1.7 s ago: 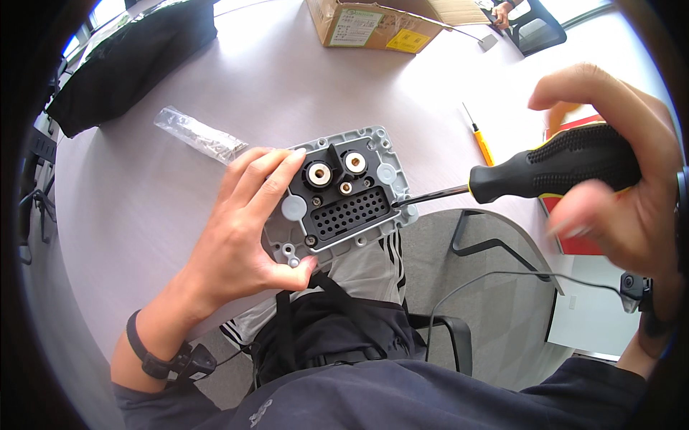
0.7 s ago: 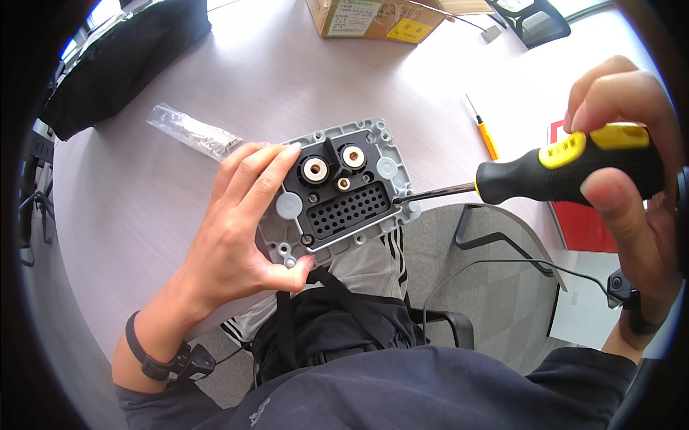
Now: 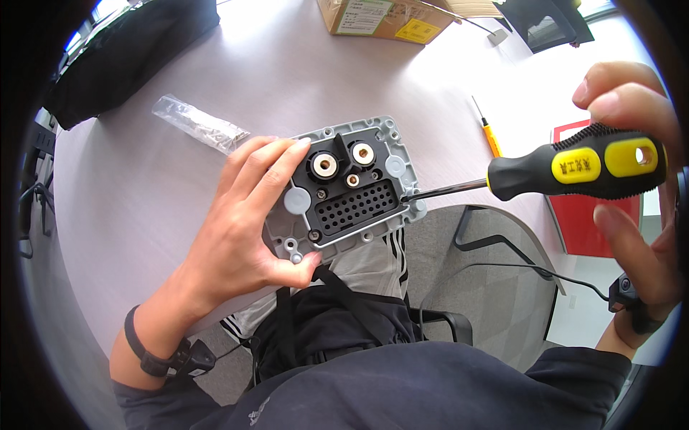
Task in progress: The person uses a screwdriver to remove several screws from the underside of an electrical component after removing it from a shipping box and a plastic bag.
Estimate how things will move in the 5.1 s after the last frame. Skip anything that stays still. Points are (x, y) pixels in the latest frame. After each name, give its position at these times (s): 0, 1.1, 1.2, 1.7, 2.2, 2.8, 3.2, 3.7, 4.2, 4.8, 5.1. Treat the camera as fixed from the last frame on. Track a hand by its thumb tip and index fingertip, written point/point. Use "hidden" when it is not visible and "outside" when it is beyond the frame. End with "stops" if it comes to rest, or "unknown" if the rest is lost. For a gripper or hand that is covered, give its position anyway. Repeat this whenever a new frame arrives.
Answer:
black and yellow screwdriver: (540, 173) (544, 188) (543, 182) (542, 171) (542, 164) (533, 121) (492, 110) (467, 74) (421, 57) (468, 68) (506, 51)
gray electrical component with black connector: (340, 191) (342, 194) (342, 194) (342, 194) (339, 192) (406, 267) stops
small metal screw: (405, 199) (403, 201) (402, 201) (403, 202) (421, 205) (469, 221) (499, 232) (473, 223) (449, 215) (449, 250) (466, 256)
right hand: (567, 172)/(593, 133) (583, 168)/(610, 115) (586, 169)/(615, 115) (584, 158)/(611, 100) (564, 163)/(595, 81) (564, 267)/(525, 98) (448, 261)/(466, 168) (421, 207)/(430, 180) (438, 191)/(427, 158) (437, 213)/(417, 188) (438, 225)/(415, 197)

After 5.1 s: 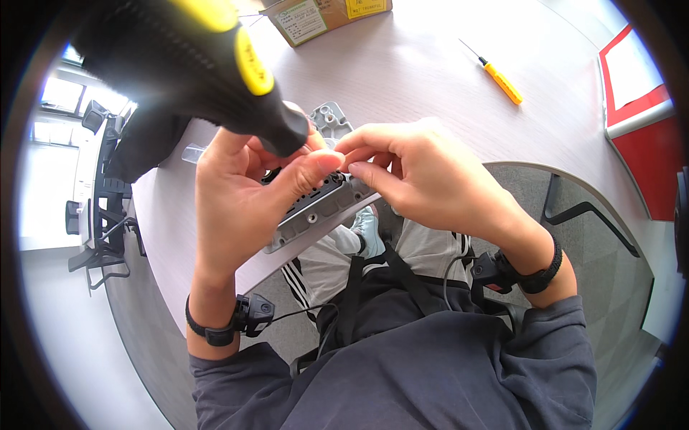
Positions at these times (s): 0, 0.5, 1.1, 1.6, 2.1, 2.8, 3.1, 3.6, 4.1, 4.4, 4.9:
black and yellow screwdriver: (231, 86) (236, 92) (241, 83) (352, 70) (235, 121) (228, 109) (287, 90) (246, 104) (192, 197) (177, 210) (152, 196)
small metal screw: (338, 178) (342, 169) (334, 167) (338, 168) (339, 173) hidden hidden hidden hidden (334, 162) (371, 69)
left hand: (332, 160)/(318, 143) (319, 156)/(315, 142) (320, 158)/(325, 130) (323, 164)/(323, 145) (314, 179)/(305, 163) (325, 155)/(309, 144) (322, 164)/(323, 144) (333, 157)/(320, 144) (273, 147)/(252, 135) (245, 160)/(226, 154) (189, 160)/(189, 157)
right hand: (363, 168)/(348, 153) (360, 173)/(347, 153) (350, 176)/(346, 166) (349, 178)/(343, 161) (356, 160)/(346, 161) (350, 175)/(348, 169) (349, 170)/(346, 163) (346, 175)/(344, 164) (348, 164)/(343, 129) (346, 153)/(349, 117) (380, 73)/(368, 58)

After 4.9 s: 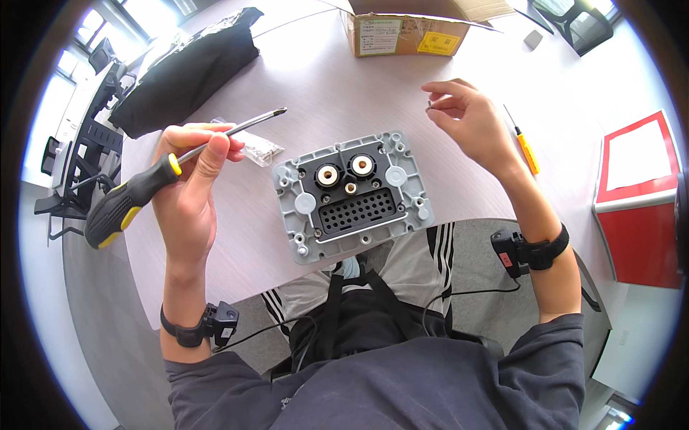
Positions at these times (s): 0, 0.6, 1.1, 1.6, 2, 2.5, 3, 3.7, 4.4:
black and yellow screwdriver: (153, 178) (181, 175) (188, 178) (210, 132) (441, 144) (509, 174) (495, 200) (485, 181) (490, 180)
small metal screw: (430, 104) (403, 102) (409, 105) stops
left hand: (218, 144)/(215, 139) (237, 148)/(240, 147) (248, 153)/(244, 152) (310, 188)/(286, 181) (362, 244)/(351, 198) (323, 237)/(321, 207) (319, 258)/(310, 234) (300, 249)/(313, 235) (309, 228)/(301, 220)
right hand: (433, 110)/(424, 90) (405, 105)/(410, 99) (432, 90)/(429, 77) (451, 152)/(441, 113) (474, 108)/(442, 52) (575, 177)/(560, 120) (538, 198)/(520, 150) (519, 167)/(496, 145) (544, 177)/(511, 144)

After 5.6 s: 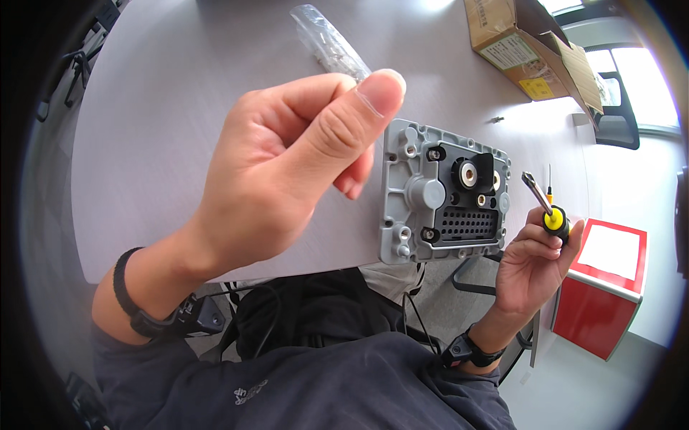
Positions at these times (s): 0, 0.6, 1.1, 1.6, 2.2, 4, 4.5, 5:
black and yellow screwdriver: (552, 218) (544, 235) (547, 241) (602, 280) (582, 281) hidden (585, 254) (581, 286)
small metal screw: (428, 234) (428, 234) (428, 234) (428, 234) (428, 234) hidden (424, 233) (411, 230)
left hand: (380, 92)/(367, 175) (437, 209)/(425, 227) (435, 214)/(435, 239) (411, 247)/(418, 195) (399, 261)/(427, 117) (408, 249)/(408, 127) (401, 252)/(419, 129) (420, 262)/(420, 128)
right hand: (581, 226)/(556, 213) (575, 239)/(552, 217) (577, 262)/(565, 223) (647, 311)/(640, 278) unknown

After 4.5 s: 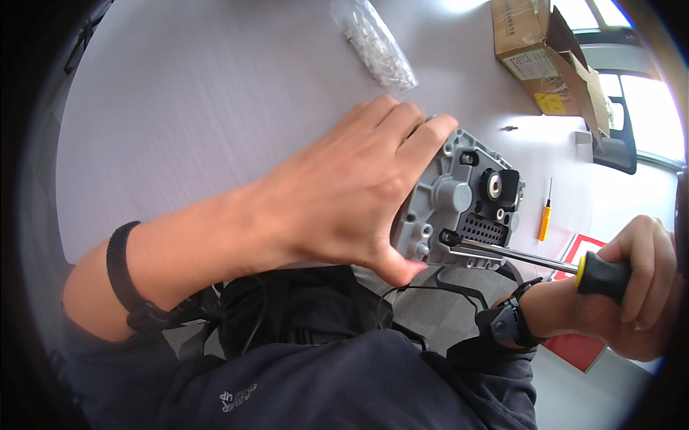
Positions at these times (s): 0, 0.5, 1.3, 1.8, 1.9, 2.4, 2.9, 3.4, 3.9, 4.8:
black and yellow screwdriver: (590, 273) (585, 302) (596, 268) (592, 285) (595, 281) (592, 265) (594, 255) (599, 252) (588, 267) (598, 236)
gray electrical component with black connector: (466, 200) (469, 199) (473, 197) (473, 202) (473, 201) (470, 202) (482, 252) stops
left hand: (409, 251)/(445, 127) (428, 263)/(447, 126) (427, 245)/(448, 128) (433, 245)/(444, 123) (433, 248)/(444, 123) (422, 242)/(455, 123) (489, 243)/(522, 234) (499, 252)/(511, 232) (506, 266)/(508, 236) (501, 248)/(496, 224)

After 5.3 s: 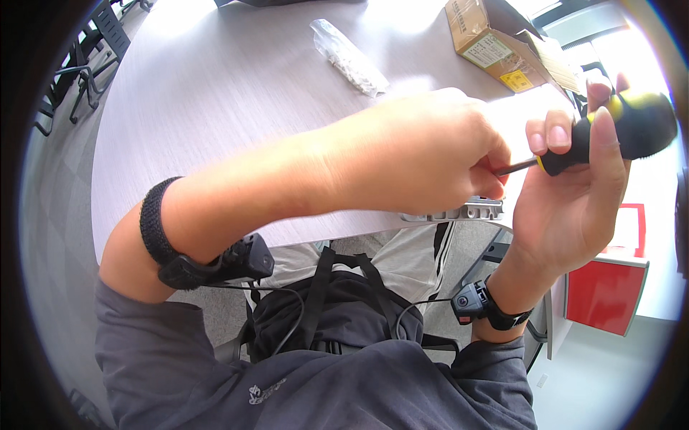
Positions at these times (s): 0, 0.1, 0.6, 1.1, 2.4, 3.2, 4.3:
black and yellow screwdriver: (565, 154) (567, 163) (570, 151) (568, 156) (578, 198) (619, 249) (612, 255)
small metal screw: hidden hidden hidden hidden (448, 196) (469, 120) (496, 105)
left hand: (498, 211)/(486, 183) (487, 199)/(477, 173) (485, 196)/(483, 180) (489, 200)/(477, 167) (437, 200)/(448, 190) (466, 117)/(465, 111) (493, 89)/(488, 79)
right hand: (614, 140)/(607, 80) (602, 147)/(597, 78) (607, 151)/(595, 85) (604, 137)/(586, 79) (644, 191)/(629, 157) (652, 252)/(651, 250) (642, 269)/(629, 234)

